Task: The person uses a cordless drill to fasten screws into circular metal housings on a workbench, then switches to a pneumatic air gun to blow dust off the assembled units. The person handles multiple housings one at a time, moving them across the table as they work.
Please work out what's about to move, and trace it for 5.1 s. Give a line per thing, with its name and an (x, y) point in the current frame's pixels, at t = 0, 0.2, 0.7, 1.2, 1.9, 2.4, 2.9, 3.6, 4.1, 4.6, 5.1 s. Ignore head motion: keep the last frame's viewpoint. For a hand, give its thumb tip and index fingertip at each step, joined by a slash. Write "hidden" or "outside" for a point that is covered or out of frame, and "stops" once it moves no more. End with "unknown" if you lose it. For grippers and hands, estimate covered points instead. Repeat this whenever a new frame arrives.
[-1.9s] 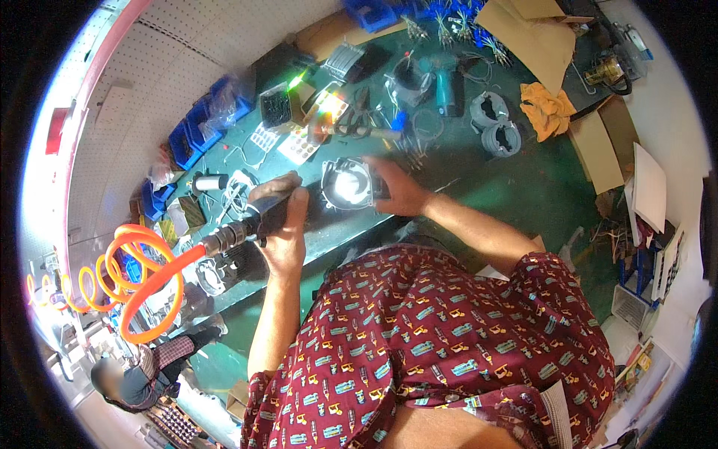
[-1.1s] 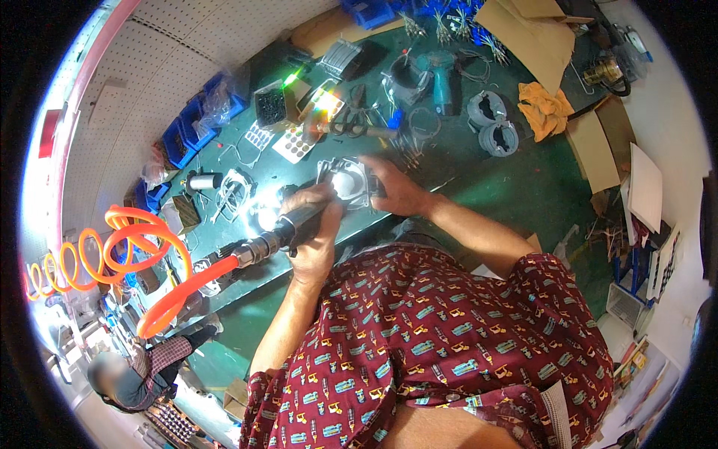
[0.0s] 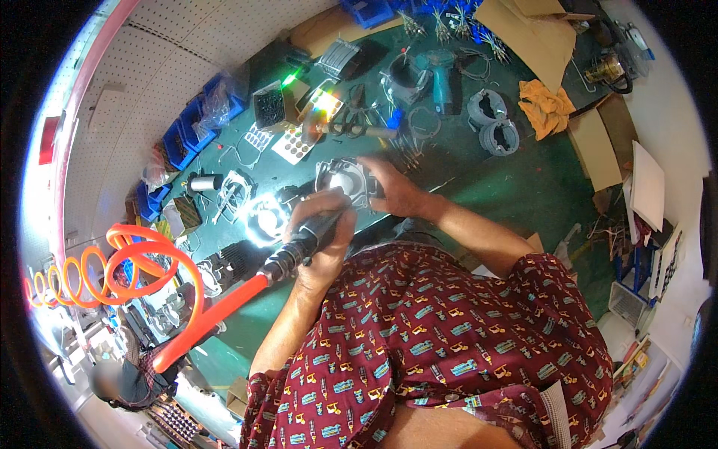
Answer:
black pneumatic screwdriver with orange hose: (307, 240) (299, 244) (301, 239) (322, 226) (257, 226) (254, 229) (256, 202) (269, 196) (263, 195) (271, 195) (285, 198)
left hand: (351, 217)/(337, 204) (349, 218)/(333, 207) (343, 215)/(329, 203) (361, 209)/(351, 195) (289, 201)/(275, 192) (284, 202)/(274, 196) (300, 182)/(291, 176) (307, 180)/(299, 170) (307, 181)/(297, 171) (306, 183)/(294, 169) (273, 221)/(258, 221)
right hand: (370, 201)/(360, 158) (369, 201)/(359, 157) (370, 202)/(359, 157) (359, 202)/(352, 157) (363, 197)/(353, 155) (368, 200)/(361, 156) (369, 201)/(358, 157) (308, 215)/(286, 164) (362, 181)/(354, 155) (324, 193)/(313, 159) (300, 219)/(288, 181)

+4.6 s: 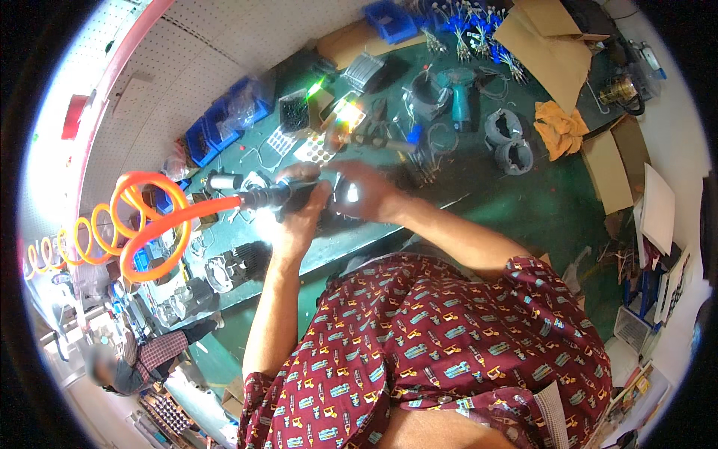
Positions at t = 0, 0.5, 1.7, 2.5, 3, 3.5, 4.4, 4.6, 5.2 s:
black pneumatic screwdriver with orange hose: (287, 198) (300, 202) (291, 197) (213, 241) (213, 314) (206, 278) (156, 334) (148, 338) (128, 365)
round metal housing with lens: (355, 193) (371, 188) (362, 196) (360, 196) (386, 203) stops
left hand: (322, 189)/(311, 175) (287, 223)/(273, 221) (331, 190)/(321, 175) (231, 222)/(214, 215) (229, 296)/(215, 289) (200, 301)/(206, 299) (158, 349)/(153, 353) (151, 348)/(146, 347) (126, 361)/(125, 356)
right hand: (338, 201)/(330, 167) (313, 223)/(304, 186) (376, 188)/(368, 167) (369, 186)/(363, 176) (293, 274)/(274, 240) (223, 298)/(229, 273) (165, 344)/(174, 336) (155, 347)/(159, 334) (144, 335)/(139, 324)

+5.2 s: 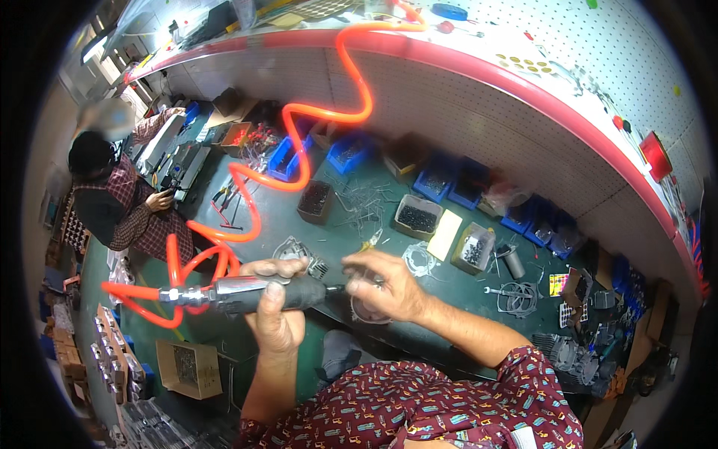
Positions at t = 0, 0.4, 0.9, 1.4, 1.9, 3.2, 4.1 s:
black pneumatic screwdriver with orange hose: (264, 294) (198, 222) (189, 222) (192, 222) (191, 234) (471, 297) (561, 297)
left hand: (275, 289)/(267, 269) (205, 219)/(205, 210) (197, 220)/(199, 214) (197, 217)/(197, 210) (191, 229)/(194, 223) (478, 285)/(483, 284) (566, 304)/(567, 292)
right hand: (350, 289)/(347, 262) (350, 202)/(351, 198) (302, 204)/(304, 205) (311, 190)/(310, 191) (304, 218)/(303, 216) (489, 366)/(493, 360) (540, 333)/(543, 325)

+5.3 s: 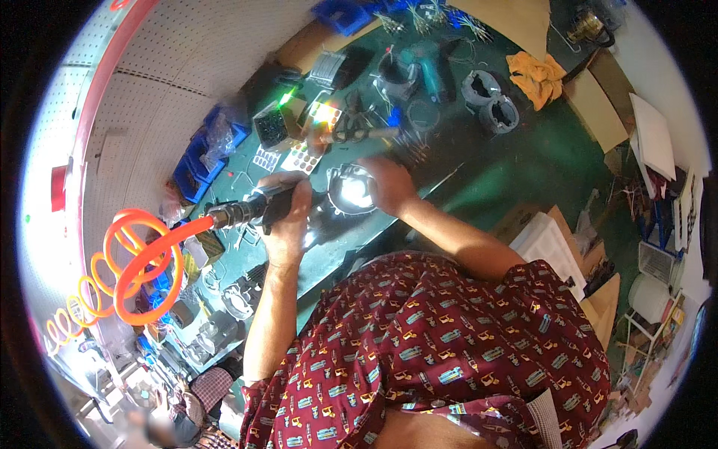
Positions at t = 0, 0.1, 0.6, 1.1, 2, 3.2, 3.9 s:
black pneumatic screwdriver with orange hose: (263, 207) (265, 202) (263, 209) (265, 211) (241, 258) (255, 211) (249, 270)
round metal housing with lens: (353, 189) (357, 185) (348, 194) (348, 193) (401, 169) stops
left hand: (306, 185)/(296, 174) (308, 181)/(298, 173) (304, 191)/(292, 179) (308, 192)/(295, 183) (259, 226)/(252, 227) (292, 194)/(285, 189) (283, 238)/(271, 232)
right hand: (371, 181)/(363, 160) (371, 178)/(362, 158) (365, 186)/(356, 165) (366, 184)/(357, 163) (339, 208)/(337, 178) (346, 210)/(340, 183) (347, 205)/(342, 178)

